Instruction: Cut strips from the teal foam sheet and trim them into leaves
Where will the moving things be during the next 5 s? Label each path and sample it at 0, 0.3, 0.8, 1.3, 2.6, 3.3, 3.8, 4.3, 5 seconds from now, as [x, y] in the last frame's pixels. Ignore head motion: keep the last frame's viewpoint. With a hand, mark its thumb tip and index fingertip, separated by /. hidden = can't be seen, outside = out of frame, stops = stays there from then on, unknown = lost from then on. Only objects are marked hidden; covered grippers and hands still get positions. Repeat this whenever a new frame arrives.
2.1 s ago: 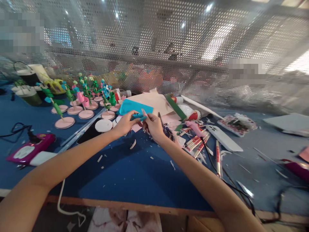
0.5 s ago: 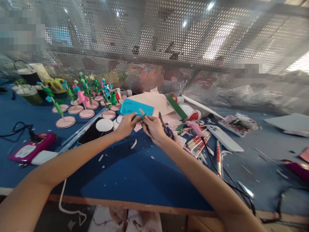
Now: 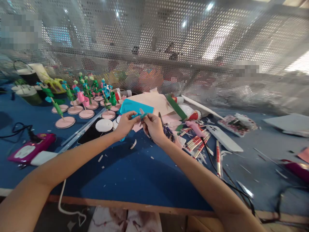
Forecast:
left hand: [144, 115]/[138, 120] [143, 113]/[140, 121] [139, 113]/[136, 120] [136, 112]/[133, 121] [144, 114]/[139, 118] stops

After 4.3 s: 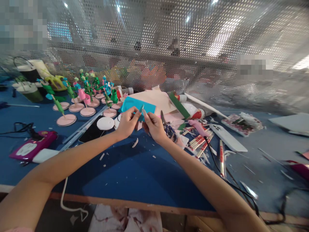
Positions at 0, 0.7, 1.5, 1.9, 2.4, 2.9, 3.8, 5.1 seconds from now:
right hand: [144, 114]/[146, 123] [146, 113]/[148, 124] [146, 114]/[147, 124] [144, 116]/[147, 127] [145, 116]/[146, 126] [144, 117]/[147, 125] [146, 117]/[149, 126] [150, 116]/[149, 124]

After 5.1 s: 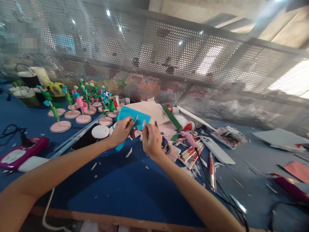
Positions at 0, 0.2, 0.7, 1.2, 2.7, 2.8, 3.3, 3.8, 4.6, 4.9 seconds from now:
teal foam strip wound on a thin stick: [134, 123] [134, 124] [136, 124] [132, 121] [134, 124] [137, 133] [140, 133] [133, 127] [137, 127] [137, 125]
left hand: [136, 121]/[134, 127] [135, 123]/[132, 129] [133, 126]/[134, 128] [130, 121]/[130, 118] [137, 120]/[131, 129] [138, 122]/[133, 130] [138, 128]/[131, 133] [138, 128]/[134, 134] [136, 124]/[130, 131] [132, 123]/[130, 129]
right hand: [144, 126]/[143, 134] [135, 131]/[137, 133] [134, 127]/[140, 136] [142, 122]/[144, 135] [142, 126]/[139, 130] [144, 126]/[141, 132] [138, 131]/[140, 136] [138, 129]/[137, 137] [139, 130]/[140, 127] [136, 129]/[144, 130]

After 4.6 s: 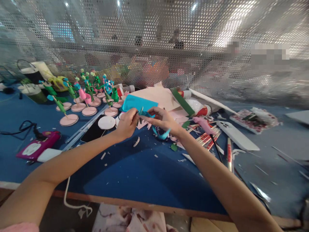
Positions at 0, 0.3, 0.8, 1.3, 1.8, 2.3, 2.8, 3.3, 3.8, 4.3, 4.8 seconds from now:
left hand: [141, 112]/[135, 120] [137, 112]/[135, 119] [139, 117]/[145, 114] [143, 120]/[149, 118] [143, 110]/[145, 115] [146, 112]/[145, 119] [145, 113]/[143, 121] [148, 116]/[144, 123] [149, 117]/[143, 128] [144, 113]/[141, 118] [148, 115]/[141, 120]
right hand: [144, 119]/[146, 116] [142, 118]/[151, 119] [143, 117]/[146, 118] [144, 116]/[151, 122] [154, 109]/[157, 114] [150, 110]/[156, 121] [150, 119]/[150, 122] [149, 115]/[152, 120] [144, 118]/[152, 124] [143, 120]/[151, 124] [142, 123]/[152, 125]

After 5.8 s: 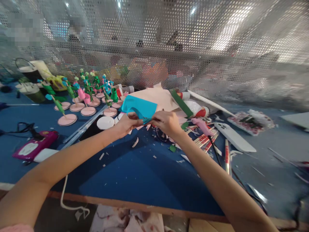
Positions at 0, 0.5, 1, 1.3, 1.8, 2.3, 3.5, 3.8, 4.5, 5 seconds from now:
teal foam strip wound on a thin stick: [145, 118] [142, 116] [140, 114] [141, 115] [146, 119] [139, 114] [144, 112] [144, 114] [140, 114] [141, 113]
left hand: [146, 122]/[141, 118] [146, 117]/[140, 117] [143, 112]/[138, 114] [144, 115]/[139, 117] [148, 120]/[146, 123] [145, 120]/[136, 116] [142, 114]/[144, 111] [144, 115]/[144, 112] [144, 112]/[141, 113] [143, 110]/[140, 110]
right hand: [146, 120]/[152, 124] [141, 121]/[143, 124] [140, 123]/[144, 126] [141, 123]/[144, 126] [142, 123]/[152, 126] [139, 125]/[139, 122] [144, 116]/[141, 117] [143, 118]/[140, 119] [141, 120]/[142, 119] [140, 121]/[140, 119]

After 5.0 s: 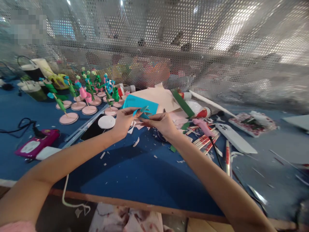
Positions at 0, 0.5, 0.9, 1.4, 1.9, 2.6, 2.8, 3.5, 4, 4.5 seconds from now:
teal foam strip wound on a thin stick: [142, 113] [147, 117] [144, 116] [144, 113] [149, 118] [147, 115] [145, 116] [143, 120] stops
left hand: [144, 110]/[142, 110] [149, 118]/[147, 116] [147, 115]/[143, 113] [145, 111]/[142, 112] [148, 121]/[150, 114] [148, 117]/[145, 117] [145, 116]/[147, 113] [142, 120]/[146, 121] [143, 123]/[147, 122] [145, 123]/[149, 120]
right hand: [142, 121]/[141, 119] [145, 118]/[149, 119] [141, 120]/[143, 120] [141, 120]/[144, 121] [145, 119]/[150, 117] [144, 118]/[146, 121] [146, 115]/[149, 121] [144, 120]/[145, 124] [143, 121]/[145, 127] [146, 120]/[147, 127]

